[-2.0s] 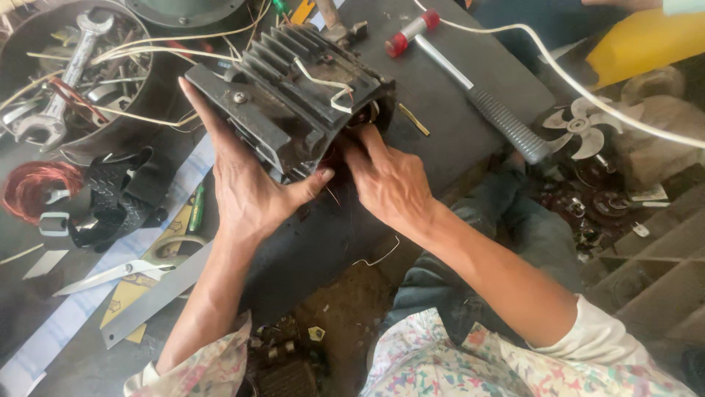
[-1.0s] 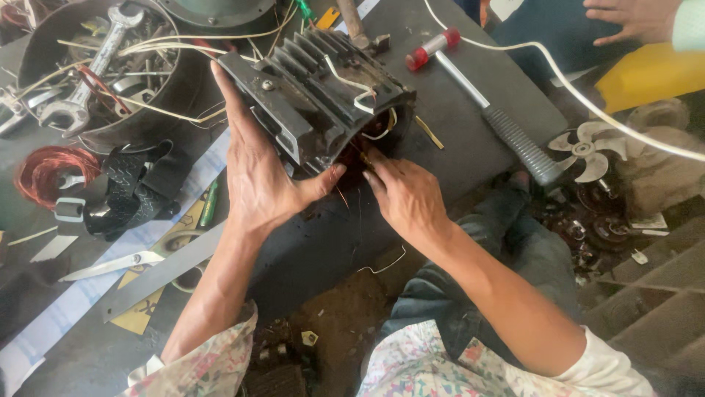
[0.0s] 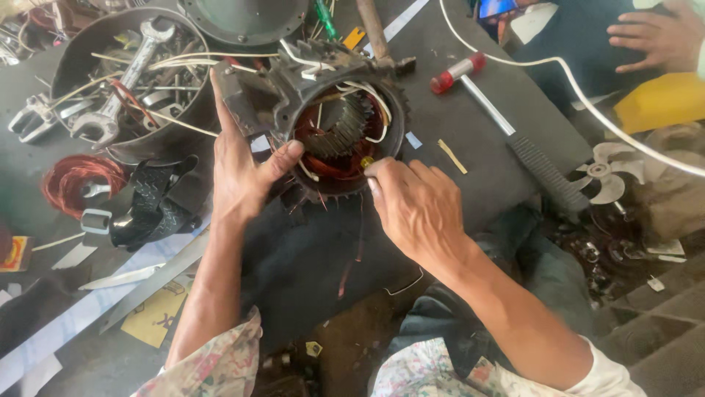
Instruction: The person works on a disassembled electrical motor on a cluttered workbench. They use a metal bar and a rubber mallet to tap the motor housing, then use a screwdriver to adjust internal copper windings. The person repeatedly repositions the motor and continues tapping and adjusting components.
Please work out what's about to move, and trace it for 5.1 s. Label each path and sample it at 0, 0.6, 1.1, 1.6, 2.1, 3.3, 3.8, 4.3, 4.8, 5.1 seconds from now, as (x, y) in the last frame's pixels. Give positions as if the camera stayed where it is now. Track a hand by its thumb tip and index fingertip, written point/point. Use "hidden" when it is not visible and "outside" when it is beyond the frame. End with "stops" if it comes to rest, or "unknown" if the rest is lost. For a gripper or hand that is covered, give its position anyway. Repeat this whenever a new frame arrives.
finned metal motor housing: (319, 119) (342, 113) (343, 112) (336, 115) (339, 115) (344, 129) (370, 137) (396, 127) (382, 139) (383, 142)
yellow-handled screwdriver: (367, 163) hidden hidden hidden (385, 170) (364, 29) (466, 85) (492, 164) (488, 216) (436, 210)
left hand: (307, 147)/(205, 72) (365, 186)/(237, 77) (362, 183)/(232, 79) (357, 182)/(231, 79) (358, 184)/(233, 81) (306, 199)/(233, 82) (282, 134)/(276, 79) (350, 70)/(370, 85) (361, 58)/(380, 71) (362, 57)/(382, 65)
right hand: (372, 182)/(375, 174) (385, 186)/(384, 161) (385, 186)/(384, 157) (382, 187)/(380, 162) (389, 195)/(388, 164) (372, 46)/(352, 52) (449, 115)/(445, 83) (456, 214)/(468, 150) (475, 239)/(460, 218) (457, 238)/(449, 212)

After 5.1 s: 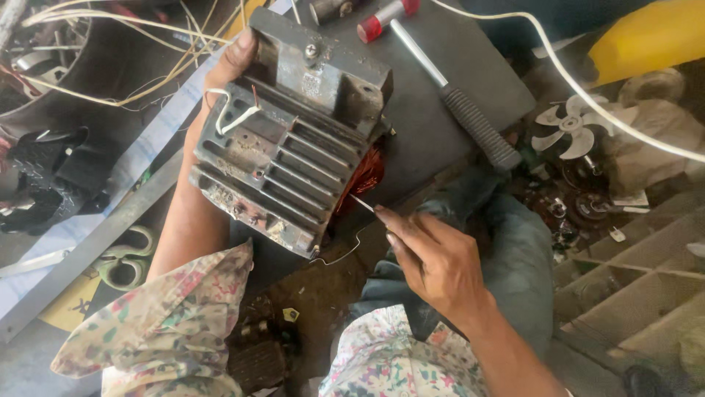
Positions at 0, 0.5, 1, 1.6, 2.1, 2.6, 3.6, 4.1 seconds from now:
finned metal motor housing: (295, 135) (290, 137) (295, 135) (295, 136) (296, 135) (300, 134) (253, 133) (277, 129)
yellow-handled screwdriver: (369, 207) (360, 199) (361, 199) (359, 199) (367, 200) (375, 201) (350, 183) (348, 190)
left hand: (239, 30)/(281, 36) (235, 34)/(276, 34) (242, 37)/(284, 45) (239, 42)/(276, 43) (232, 29)/(280, 54) (250, 35)/(285, 41) (209, 113)/(202, 108) (221, 116)/(219, 116)
right hand: (396, 237)/(382, 210) (384, 221)/(371, 197) (383, 217)/(372, 197) (382, 219)/(370, 197) (382, 224)/(363, 197) (367, 214)/(355, 199) (373, 215)/(362, 186) (370, 210)/(348, 193)

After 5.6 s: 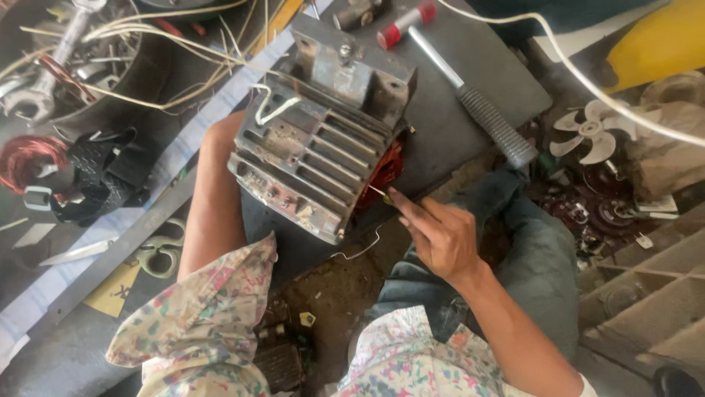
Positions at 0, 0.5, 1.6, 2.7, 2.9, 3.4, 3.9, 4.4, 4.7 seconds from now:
finned metal motor housing: (325, 130) (326, 128) (338, 124) (343, 117) (344, 118) (340, 126) stops
yellow-handled screwdriver: (387, 197) (478, 230) (392, 202) (398, 206) (399, 206) (412, 216) (419, 228) (432, 207) (434, 211)
left hand: (264, 116)/(266, 115) (276, 119)/(281, 119) (289, 108)/(290, 93) (290, 100)/(288, 89) (294, 101)/(286, 87) (294, 111)/(292, 94) (290, 117)/(294, 107) stops
right hand: (399, 214)/(390, 185) (463, 232)/(469, 221) (393, 199)/(390, 188) (395, 197)/(383, 181) (388, 203)/(395, 189) (387, 202)/(393, 194) (390, 202)/(397, 198) (409, 189)/(417, 182) (409, 198)/(414, 187)

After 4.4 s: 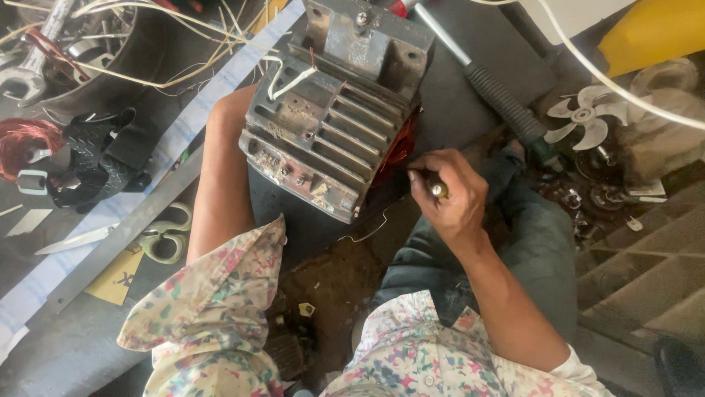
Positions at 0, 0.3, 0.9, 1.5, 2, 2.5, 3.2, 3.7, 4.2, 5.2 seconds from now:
finned metal motor housing: (336, 110) (335, 108) (333, 110) (300, 120) (294, 122) (290, 125) (301, 140) (321, 110) (340, 113) (343, 109)
yellow-handled screwdriver: (437, 189) (439, 193) (453, 177) (441, 200) (398, 175) (373, 167) (389, 175) (400, 180) hidden hidden
left hand: (285, 100)/(291, 94) (285, 101)/(289, 93) (280, 99)/(285, 96) (242, 110)/(246, 107) (238, 116)/(242, 113) (239, 115)/(243, 114) (247, 108)/(253, 108) (252, 84)/(251, 13) (314, 132)/outside (325, 121)/outside
right hand: (413, 171)/(422, 163) (413, 181)/(418, 169) (430, 164)/(436, 158) (431, 213)/(441, 196) (407, 198)/(410, 184) (386, 184)/(380, 172) (382, 185)/(380, 166) (387, 190)/(379, 166) (382, 193)/(374, 173) (382, 196)/(379, 174)

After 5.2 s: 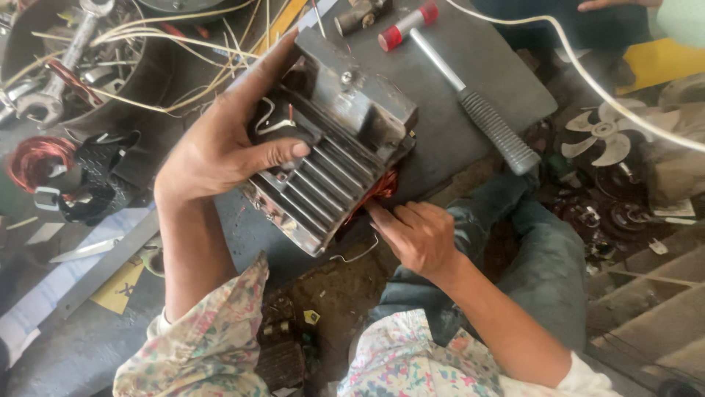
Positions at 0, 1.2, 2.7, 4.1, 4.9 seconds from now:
finned metal motor housing: (328, 143) (324, 134) (279, 154) (284, 140) (284, 140)
yellow-handled screwdriver: hidden (384, 204) (359, 246) (498, 196) (523, 219)
steel ruler: (110, 262) (110, 262) (110, 262) (194, 183) (137, 302)
left hand: (307, 158)/(288, 36) (298, 135)/(280, 34) (196, 94)/(108, 57) (193, 164)/(165, 124) (178, 201)/(169, 154)
right hand: (370, 224)/(366, 204) (402, 237)/(393, 203) (325, 266)/(331, 218) (475, 222)/(468, 196) (499, 242)/(496, 219)

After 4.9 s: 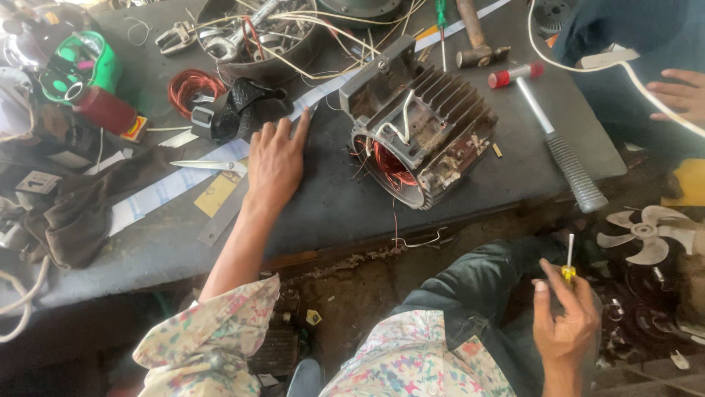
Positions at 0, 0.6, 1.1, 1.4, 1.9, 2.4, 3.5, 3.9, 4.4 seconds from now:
yellow-handled screwdriver: (568, 270) (550, 265) (548, 266) (539, 265) (541, 265) (539, 265) (536, 267) (530, 266) (529, 264)
small green screwdriver: hidden hidden (294, 130) (350, 193) (382, 174) (390, 172) (389, 179) (388, 180) (392, 176)
steel ruler: (233, 205) (250, 186) stops
left hand: (289, 146)/(304, 107) (299, 139)/(305, 94) (273, 148)/(272, 96) (337, 210)/(318, 172) (367, 198)/(358, 158) (366, 213)/(374, 166) (377, 199)/(369, 157) (384, 198)/(369, 156) (387, 192)/(368, 143)
right hand: (539, 283)/(544, 263) (527, 279)/(527, 262) (526, 280)/(526, 263) (519, 278)/(518, 264) (521, 279)/(519, 262) (520, 280)/(519, 267) (517, 280)/(517, 265) (513, 281)/(510, 264) (512, 280)/(510, 265)

